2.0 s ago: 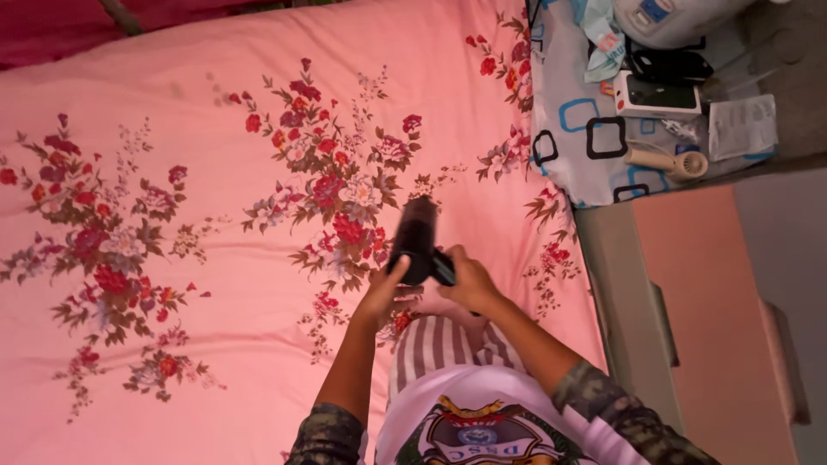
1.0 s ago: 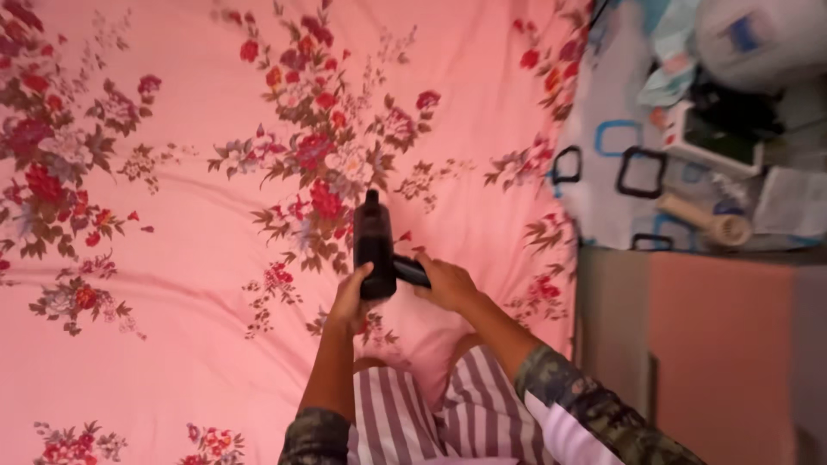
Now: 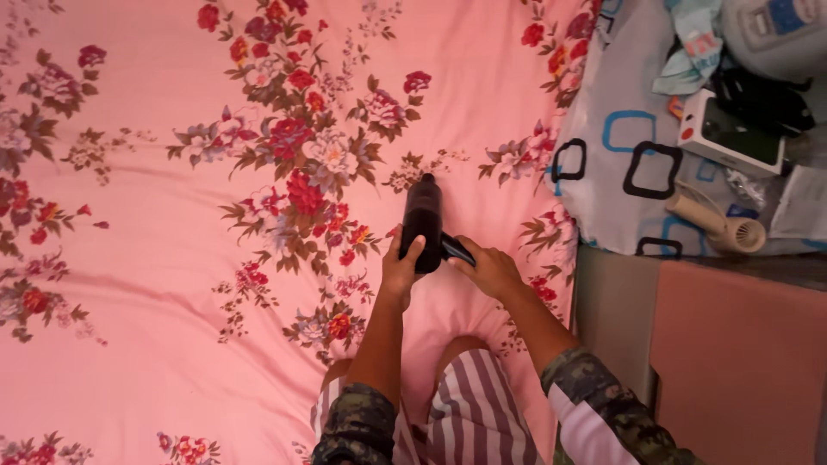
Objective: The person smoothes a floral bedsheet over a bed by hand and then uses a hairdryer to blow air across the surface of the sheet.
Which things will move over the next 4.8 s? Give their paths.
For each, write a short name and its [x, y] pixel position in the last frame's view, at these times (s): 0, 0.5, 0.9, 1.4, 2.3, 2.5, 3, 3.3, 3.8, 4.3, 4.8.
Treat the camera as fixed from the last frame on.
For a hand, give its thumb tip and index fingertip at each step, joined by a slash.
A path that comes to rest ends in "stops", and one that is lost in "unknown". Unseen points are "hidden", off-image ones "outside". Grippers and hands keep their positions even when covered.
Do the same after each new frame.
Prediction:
black hairdryer-shaped handheld device: [421, 225] [390, 221] [341, 212] [427, 208] [360, 196] [338, 197] [403, 191] [455, 190] [424, 182] [365, 180] [463, 192]
left hand: [422, 239]/[401, 226] [385, 240]/[368, 226] [335, 229]/[322, 218] [421, 221]/[405, 209] [353, 213]/[341, 202] [330, 214]/[318, 204] [395, 206]/[380, 197] [448, 201]/[430, 190] [414, 195]/[399, 184] [353, 198]/[338, 181] [455, 204]/[438, 193]
right hand: [451, 262]/[457, 238] [418, 261]/[425, 233] [372, 247]/[379, 222] [452, 249]/[462, 222] [388, 234]/[396, 212] [367, 233]/[375, 206] [431, 230]/[439, 204] [478, 232]/[490, 207] [447, 222]/[457, 196] [393, 219]/[403, 191] [486, 236]/[495, 210]

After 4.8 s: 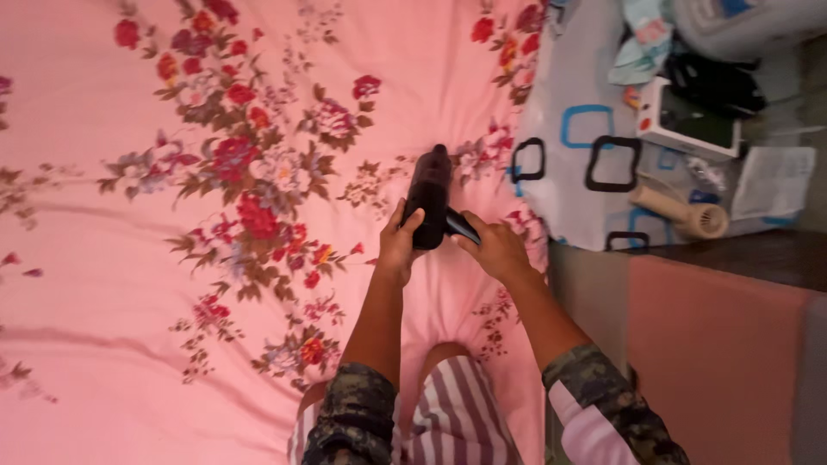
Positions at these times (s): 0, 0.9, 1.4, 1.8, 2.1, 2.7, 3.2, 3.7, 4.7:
black hairdryer-shaped handheld device: [428, 198] [379, 205] [441, 204] [403, 196] [379, 185] [432, 166] [451, 163] [430, 156] [420, 103]
left hand: [421, 211]/[404, 199] [368, 221]/[355, 209] [434, 218]/[418, 204] [394, 214]/[381, 201] [368, 203]/[355, 192] [419, 182]/[404, 169] [437, 181]/[424, 167] [415, 172]/[402, 161] [349, 209]/[344, 204]
right hand: [456, 241]/[462, 213] [408, 245]/[416, 215] [464, 248]/[477, 220] [432, 241]/[440, 212] [409, 226]/[416, 195] [452, 213]/[466, 183] [471, 210]/[484, 182] [451, 204]/[465, 176] [437, 147]/[453, 125]

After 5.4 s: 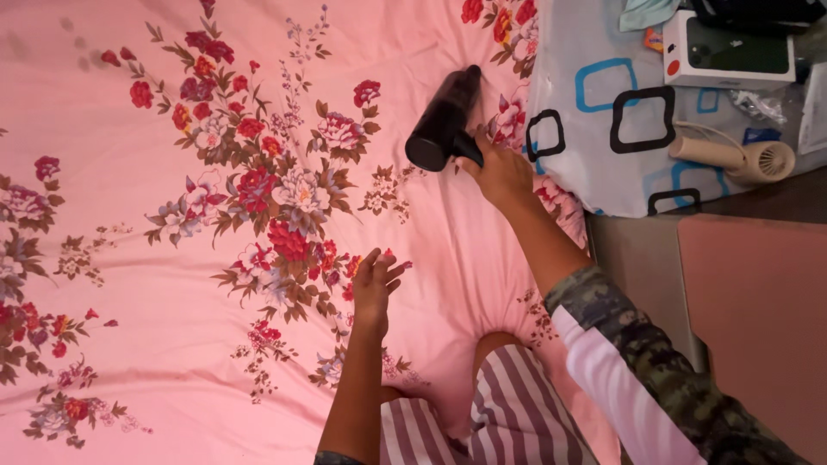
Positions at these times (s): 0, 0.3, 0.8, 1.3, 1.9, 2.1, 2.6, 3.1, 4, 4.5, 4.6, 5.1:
black hairdryer-shaped handheld device: [443, 120] [454, 156] [459, 139] [471, 177] [473, 193] [472, 181] [498, 253] [485, 243] [499, 279] [499, 287] [498, 287] [509, 315]
left hand: [382, 258]/[377, 251] [390, 268]/[386, 257] [367, 286]/[364, 276] [354, 298]/[357, 284] [353, 307]/[354, 294] [357, 306]/[358, 290] [402, 315]/[398, 301] [409, 311]/[404, 297] [409, 332]/[409, 318] [424, 340]/[420, 324] [433, 353]/[427, 332] [440, 392]/[430, 371]
right hand: [458, 163]/[478, 125] [470, 202]/[487, 175] [470, 181]/[489, 154] [479, 220]/[501, 198] [473, 244]/[499, 217] [473, 228]/[499, 208] [511, 307]/[530, 279] [497, 296]/[515, 265] [505, 332]/[528, 306] [507, 338]/[528, 311] [507, 337]/[524, 311] [522, 363]/[539, 334]

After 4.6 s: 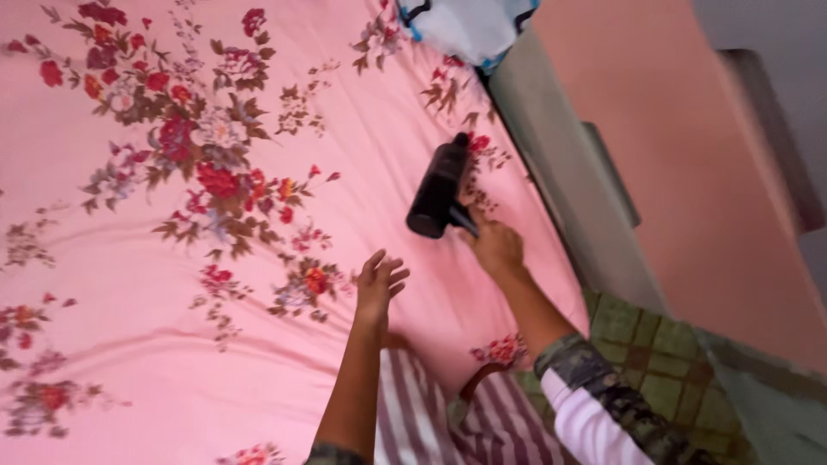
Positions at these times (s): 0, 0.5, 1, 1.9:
black hairdryer-shaped handheld device: [438, 187] [455, 211] [471, 243] [493, 280]
left hand: [388, 261]/[383, 250] [403, 297]/[395, 288] [414, 316]/[408, 304] [396, 353]/[395, 339]
right hand: [459, 233]/[471, 207] [480, 254]/[490, 223] [493, 287]/[505, 257] [510, 324]/[525, 291]

